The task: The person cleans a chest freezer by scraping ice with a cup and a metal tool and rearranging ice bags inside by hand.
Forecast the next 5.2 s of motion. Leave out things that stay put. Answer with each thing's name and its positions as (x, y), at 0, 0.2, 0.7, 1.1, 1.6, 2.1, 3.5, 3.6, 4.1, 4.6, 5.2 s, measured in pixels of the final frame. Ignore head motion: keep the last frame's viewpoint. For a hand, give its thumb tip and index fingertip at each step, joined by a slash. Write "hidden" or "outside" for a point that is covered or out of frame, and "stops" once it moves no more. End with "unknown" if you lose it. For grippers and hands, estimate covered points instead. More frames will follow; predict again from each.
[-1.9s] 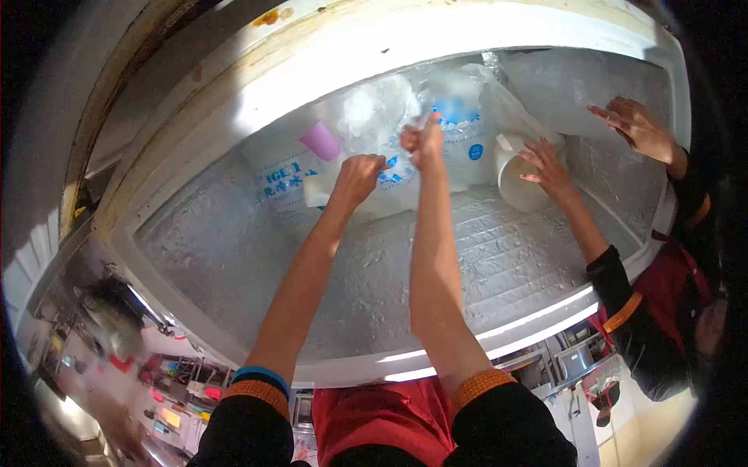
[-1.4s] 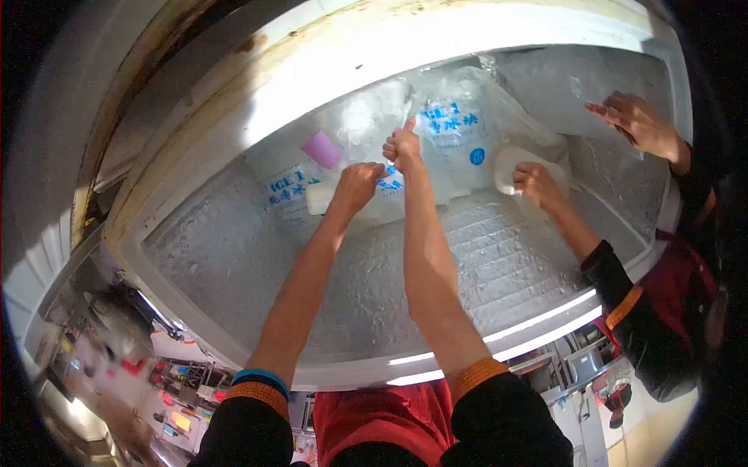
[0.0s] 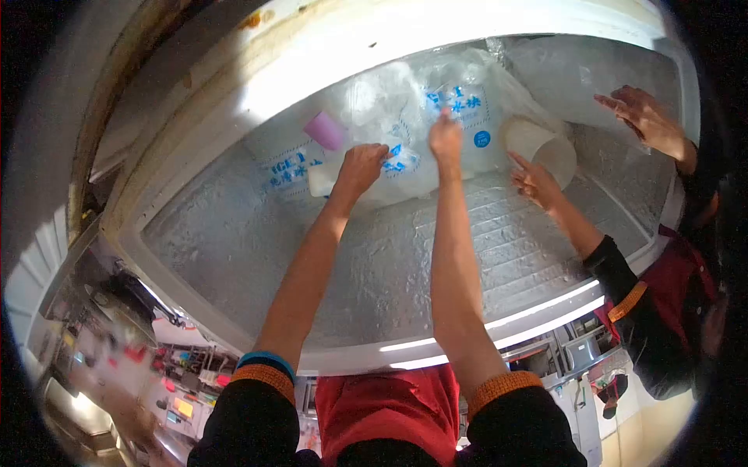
metal hammer: (446, 103) (451, 114) (497, 105) (473, 131) (430, 137) (502, 118) (414, 118) (467, 104) (478, 113) (485, 104) (444, 107)
left hand: (391, 155)/(383, 157) (389, 153)/(384, 154) (388, 159)/(381, 160) (388, 155)/(382, 140) (308, 100)/outside (309, 101)/outside (301, 96)/outside stops
right hand: (446, 107)/(439, 121) (450, 117)/(439, 126) (463, 116)/(450, 132) (443, 127)/(430, 142) (427, 151)/(418, 166) (489, 141)/(461, 152) (449, 122)/(431, 126) (458, 121)/(436, 131) (451, 116)/(435, 118) (464, 109)/(445, 118) (444, 115)/(424, 132)

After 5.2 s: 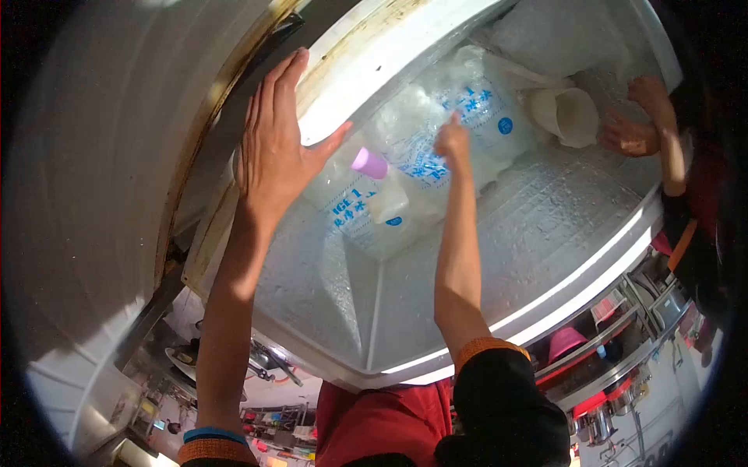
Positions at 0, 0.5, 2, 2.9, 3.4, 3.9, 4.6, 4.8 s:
metal hammer: (457, 107) (486, 109) (464, 106) (445, 120) (452, 125) (447, 128) (457, 121) (492, 101)
right hand: (460, 114)/(450, 134) (484, 102)/(459, 118) (453, 109)/(434, 122) (458, 116)/(450, 125) (463, 119)/(456, 141) (472, 118)/(461, 138) (457, 126)/(457, 131) (460, 123)/(455, 139)

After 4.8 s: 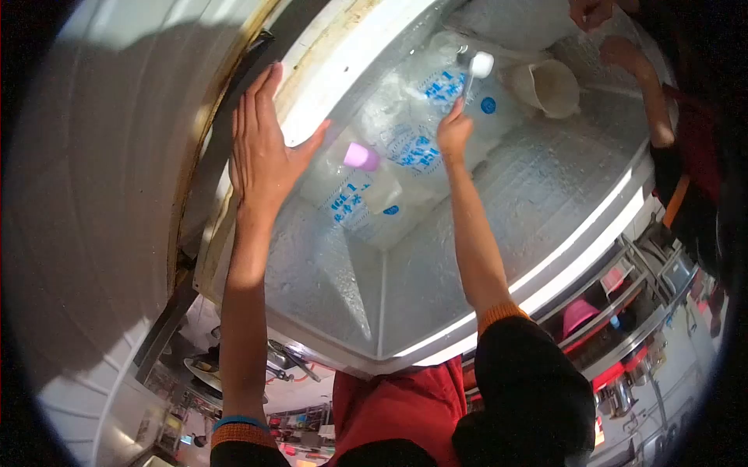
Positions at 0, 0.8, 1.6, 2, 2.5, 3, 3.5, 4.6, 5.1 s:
metal hammer: (470, 83) (494, 152) (485, 156) (511, 154) (528, 145) (527, 133) (515, 134) (519, 135) (507, 145)
right hand: (441, 108)/(440, 124) (496, 158)/(490, 166) (484, 157)/(487, 162) (479, 164)/(480, 170) (484, 158)/(484, 161) (487, 151)/(484, 156) (486, 151)/(482, 159) (488, 143)/(485, 150) (488, 156)/(480, 172)

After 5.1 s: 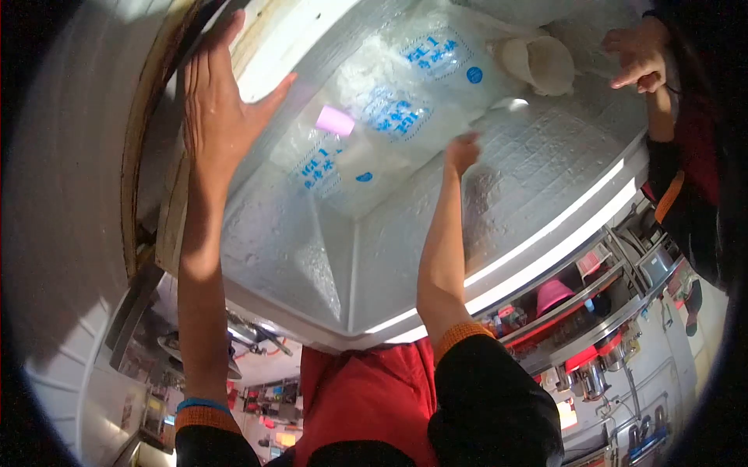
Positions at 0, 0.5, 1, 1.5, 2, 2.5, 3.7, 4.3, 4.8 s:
metal hammer: (492, 117) (478, 122) (531, 108) (486, 119) (452, 123) (518, 124) (495, 122) (528, 122) (456, 133)
left hand: (292, 66)/(248, 4) (296, 71)/(253, 7) (287, 83)/(237, 18) (288, 82)/(240, 15) (291, 78)/(235, 10) (284, 78)/(243, 13) (294, 68)/(262, 12) (290, 87)/(256, 30) (286, 74)/(250, 22)
right hand: (471, 127)/(461, 142) (457, 133)/(450, 148) (489, 123)/(474, 135) (465, 129)/(468, 133) (473, 130)/(482, 127) (486, 121)/(480, 128) (497, 126)/(501, 127) (469, 141)/(464, 151) (466, 131)/(471, 136)

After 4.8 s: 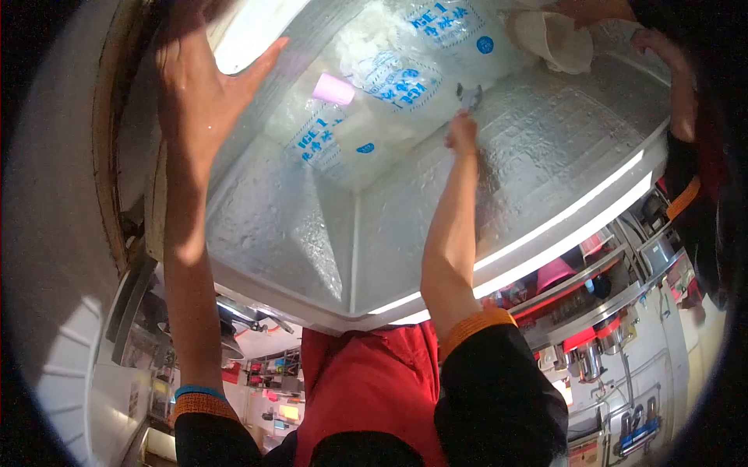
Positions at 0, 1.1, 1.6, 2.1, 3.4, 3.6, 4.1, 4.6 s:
metal hammer: (467, 105) (427, 76) (427, 76) (399, 86) (524, 89) (496, 90) (495, 94) (498, 86)
right hand: (475, 102)/(480, 108) (476, 75)/(477, 86) (466, 86)/(473, 90) (372, 112)/(376, 116) (481, 101)/(484, 104) (477, 103)/(479, 107) (475, 100)/(474, 104) (475, 99)/(471, 104)

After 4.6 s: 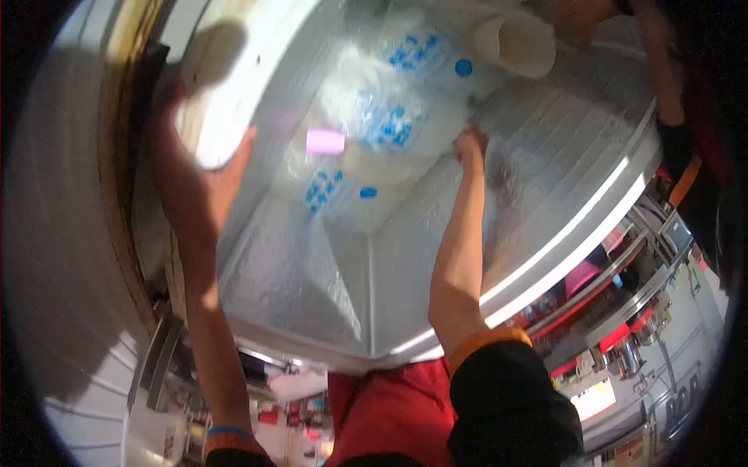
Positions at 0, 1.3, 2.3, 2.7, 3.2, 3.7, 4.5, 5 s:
metal hammer: (475, 117) (401, 20) (375, 60) (394, 32) (384, 78) (415, 50) (374, 82) (382, 94)
left hand: (246, 127)/(187, 83) (242, 131)/(176, 79) (246, 129)/(177, 76) (237, 134)/(170, 87) (234, 145)/(163, 102) (234, 143)/(165, 96) stops
right hand: (463, 127)/(461, 132) (417, 36)/(410, 48) (380, 75)/(385, 94) (396, 53)/(395, 72) (406, 60)/(415, 80) (424, 54)/(422, 74) (401, 74)/(410, 77) (408, 67)/(418, 73)

